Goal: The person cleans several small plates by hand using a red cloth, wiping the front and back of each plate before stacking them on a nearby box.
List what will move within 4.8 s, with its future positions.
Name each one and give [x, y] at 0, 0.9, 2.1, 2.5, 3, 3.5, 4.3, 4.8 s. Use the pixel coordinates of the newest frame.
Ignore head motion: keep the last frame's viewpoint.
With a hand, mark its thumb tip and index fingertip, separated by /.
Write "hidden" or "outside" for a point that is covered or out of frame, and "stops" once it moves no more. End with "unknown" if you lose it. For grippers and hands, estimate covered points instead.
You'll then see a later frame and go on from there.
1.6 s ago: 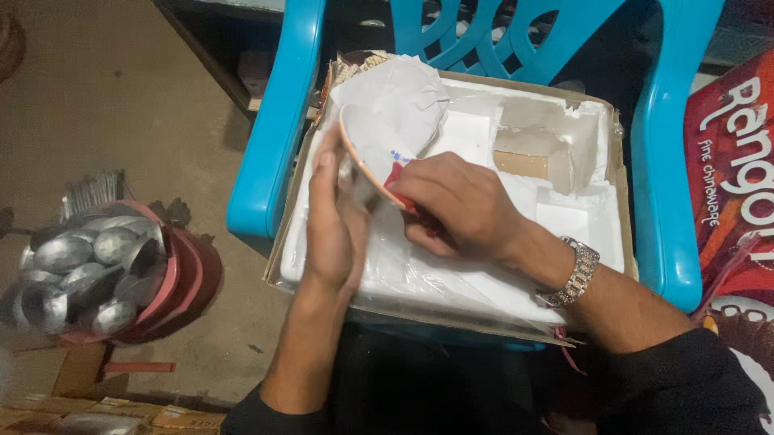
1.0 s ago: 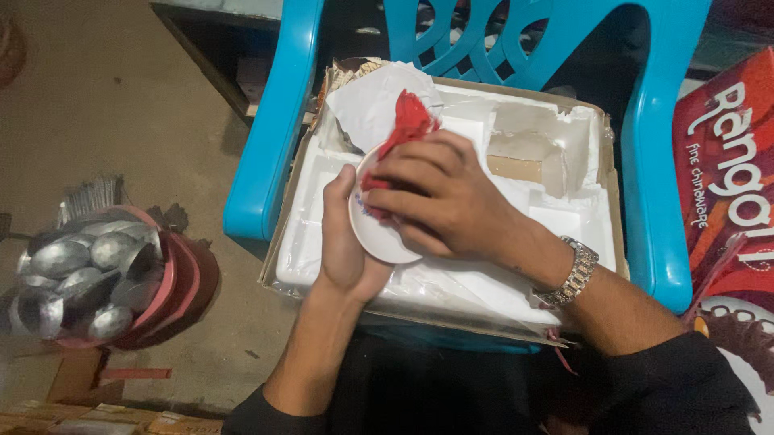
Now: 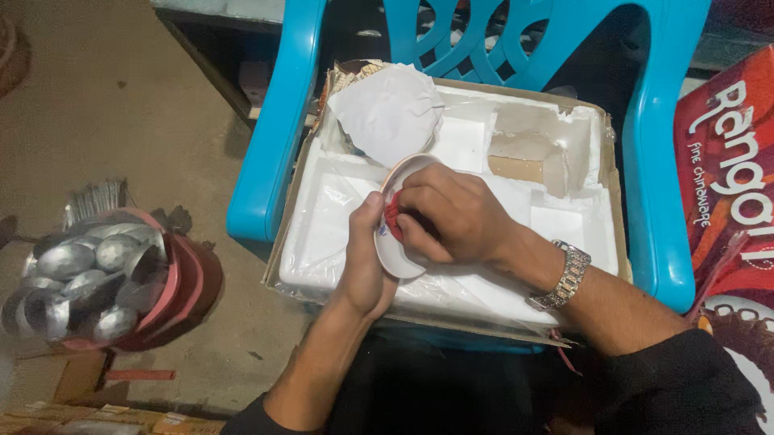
white floral saucer: [409, 215] [374, 210] [399, 212] [396, 214] [398, 216] [398, 212] [396, 198] [440, 174]
red cloth: [394, 215] [375, 224] [377, 225] [380, 224] [392, 229] [422, 246] [420, 245] [520, 164]
left hand: [371, 193]/[420, 200] [311, 184]/[379, 166] [361, 183]/[405, 184] [360, 186]/[403, 182] [362, 190]/[407, 186] [357, 191]/[404, 177] [342, 174]/[402, 158] [391, 177]/[420, 162]
right hand: [400, 220]/[407, 203] [393, 253]/[367, 222] [393, 246]/[376, 224] [395, 238]/[379, 217] [399, 247]/[383, 223] [428, 244]/[421, 226] [427, 286]/[404, 240] [482, 195]/[480, 158]

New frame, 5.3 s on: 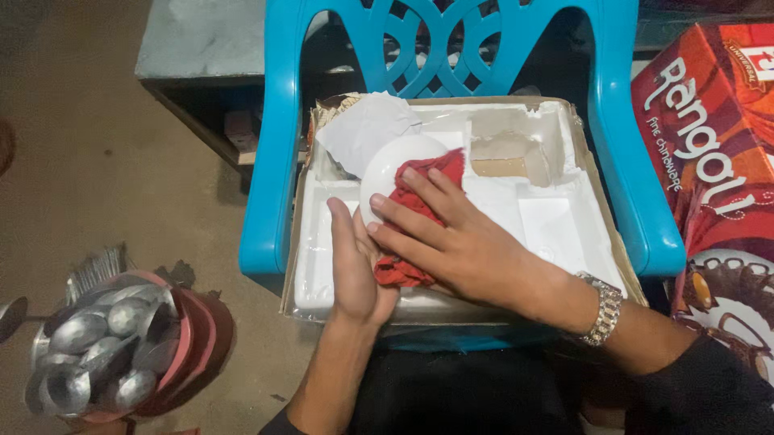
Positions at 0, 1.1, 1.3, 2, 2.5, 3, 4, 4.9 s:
white floral saucer: [405, 191] [518, 110] [532, 115] outside outside stops
red cloth: [417, 217] [587, 145] [591, 168] [671, 253] [655, 242] [508, 130] [453, 113] [492, 95]
white paper sheet: [366, 130] [366, 130] [366, 130] [366, 130] [366, 130] [366, 130] [394, 96] [455, 62]
left hand: [334, 201]/[395, 175] [481, 67]/[491, 76] [510, 100]/[514, 75] outside outside [343, 119]/[322, 80] [324, 80]/[303, 39] [282, 128]/[265, 67]
right hand: [415, 262]/[379, 224] [568, 145]/[571, 126] [572, 168]/[572, 147] [641, 246]/[681, 213] [628, 238]/[654, 203] [493, 135]/[491, 106] [429, 112]/[441, 118] [482, 75]/[486, 80]

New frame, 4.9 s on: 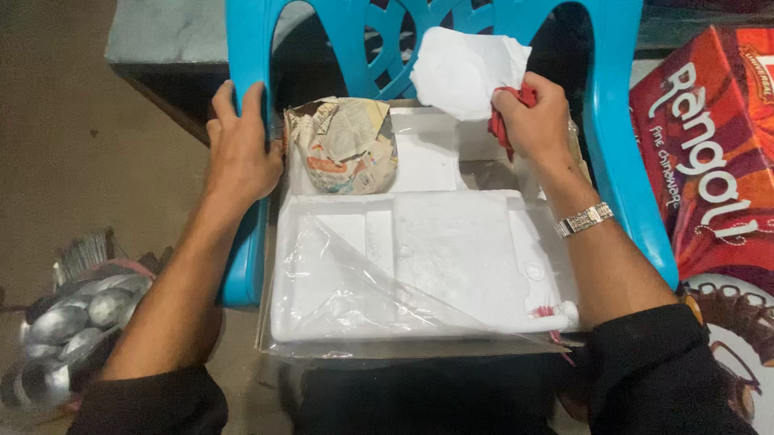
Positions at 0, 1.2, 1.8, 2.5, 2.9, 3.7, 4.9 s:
white floral saucer: outside outside outside outside outside outside [444, 140]
red cloth: [508, 115] [549, 145] [556, 218] [572, 205] [686, 199] outside [535, 160]
white paper sheet: [468, 73] [432, 56] [389, 32] [483, 49] [618, 125] [708, 239] [469, 159]
left hand: [275, 147]/[255, 82] [418, 50]/[414, 31] [392, 10]/outside [466, 32]/outside [621, 106]/[638, 74] outside [416, 102]/[418, 105]
right hand: [498, 93]/[502, 97] [537, 151]/[532, 137] [556, 209]/[550, 203] [569, 206]/[566, 173] [668, 191]/[747, 123] outside [510, 144]/[509, 125]

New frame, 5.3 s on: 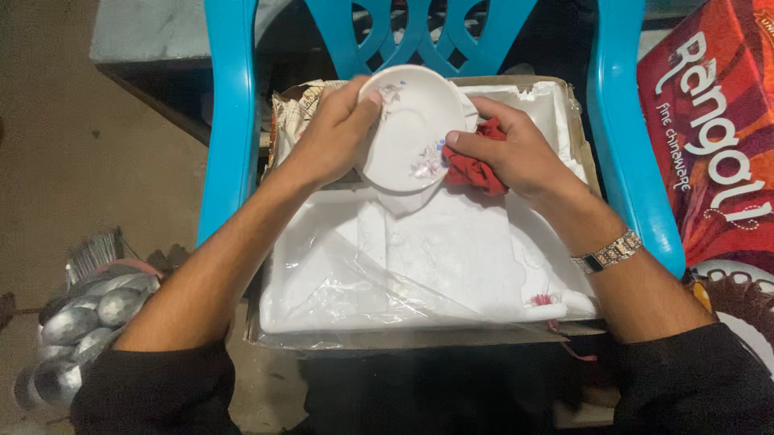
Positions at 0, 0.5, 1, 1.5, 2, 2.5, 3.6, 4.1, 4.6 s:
white floral saucer: [409, 128] [417, 141] [426, 136] [428, 137] [430, 136] [412, 88] [448, 84] [448, 89] [444, 92]
red cloth: [476, 162] [486, 157] [490, 149] [493, 149] [493, 150] [496, 144] [519, 127] stops
white paper sheet: [421, 163] [427, 140] [431, 128] [433, 129] [436, 129] [420, 87] [439, 109] [436, 113] [433, 115]
newspaper wrapping: [302, 118] [302, 118] [302, 118] [302, 118] [302, 118] [302, 118] [343, 135] [340, 119] [342, 129]
left hand: [374, 92]/[387, 93] [392, 125]/[396, 112] [401, 117]/[407, 89] [404, 121]/[409, 81] [406, 126]/[411, 100] [384, 79]/[395, 37] [326, 114]/[322, 76] [314, 79]/[309, 23] [320, 156]/[318, 111]
right hand: [448, 142]/[441, 120] [459, 140]/[452, 102] [466, 135]/[468, 103] [472, 133]/[472, 100] [473, 131]/[476, 102] [494, 117]/[476, 81] [503, 114]/[498, 98] [502, 118]/[498, 102] [499, 118]/[495, 104]

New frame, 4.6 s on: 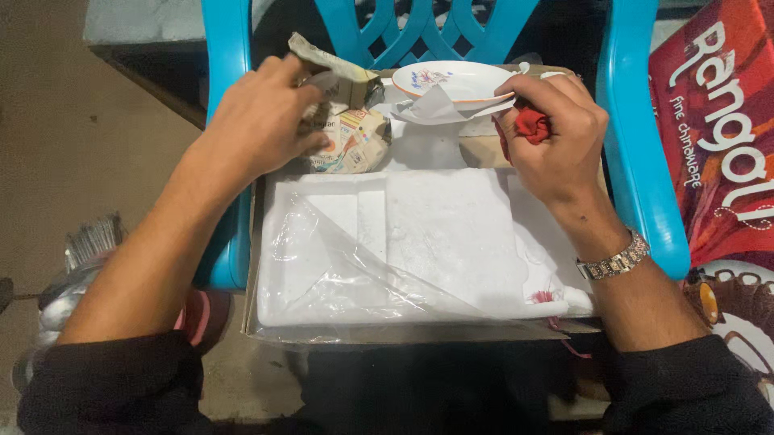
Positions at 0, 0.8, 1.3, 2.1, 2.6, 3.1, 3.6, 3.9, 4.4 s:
white floral saucer: [455, 82] [445, 115] [466, 225] [471, 231] stops
red cloth: [527, 126] [532, 136] [558, 261] [468, 96] [478, 84] [423, 144] [426, 134] [464, 91] [509, 108]
white paper sheet: [441, 106] [437, 141] [462, 238] [469, 242] stops
newspaper wrapping: [345, 118] [329, 113] [341, 114] [377, 106] [391, 106] [356, 113] [367, 130] [409, 111] [409, 111]
stack of floral saucers: [321, 111] [321, 111] [321, 111] [321, 111] [321, 111] [321, 111] [340, 83] [376, 37] [452, 25]
left hand: [322, 147]/[321, 99] [295, 157]/[285, 133] [306, 173]/[356, 119] [313, 163]/[340, 80] [328, 155]/[305, 85] [344, 157]/[294, 95] [335, 94]/[309, 62] [361, 18]/[351, 11] [384, 61]/[389, 0]
right hand: [511, 112]/[508, 96] [505, 124]/[505, 106] [543, 269]/[514, 238] [437, 96]/[452, 112] [470, 101]/[482, 76] [383, 123]/[409, 132] [386, 96]/[395, 116] [430, 32]/[426, 59] [489, 48]/[467, 45]

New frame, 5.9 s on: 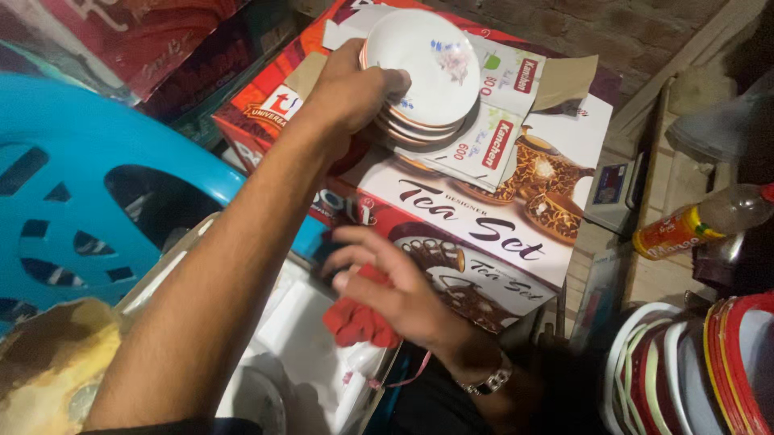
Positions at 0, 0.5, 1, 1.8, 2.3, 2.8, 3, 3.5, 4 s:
white floral saucer: [248, 405] [248, 405] [248, 405] [248, 405] [248, 405] [248, 405] [248, 405] [241, 397] [245, 386]
red cloth: [360, 314] [331, 333] [310, 329] [212, 274] [277, 285] [244, 294] [242, 305] [270, 362] [270, 350]
newspaper wrapping: [54, 369] [54, 369] [54, 369] [83, 373] [109, 349] [102, 371] [52, 401] [28, 426] outside
stack of floral saucers: [420, 75] [409, 78] [362, 121] hidden hidden hidden hidden hidden hidden
left hand: [397, 77]/[382, 45] [389, 72]/[357, 73] [194, 212]/[166, 183] outside outside/[78, 429] outside outside outside outside
right hand: [342, 279]/[333, 234] [301, 320]/[305, 298] [276, 321]/[268, 304] [167, 276]/[195, 274] [245, 276]/[238, 251] [203, 299]/[202, 273] [199, 321]/[224, 284] [219, 399]/[262, 350] [227, 374]/[229, 342]

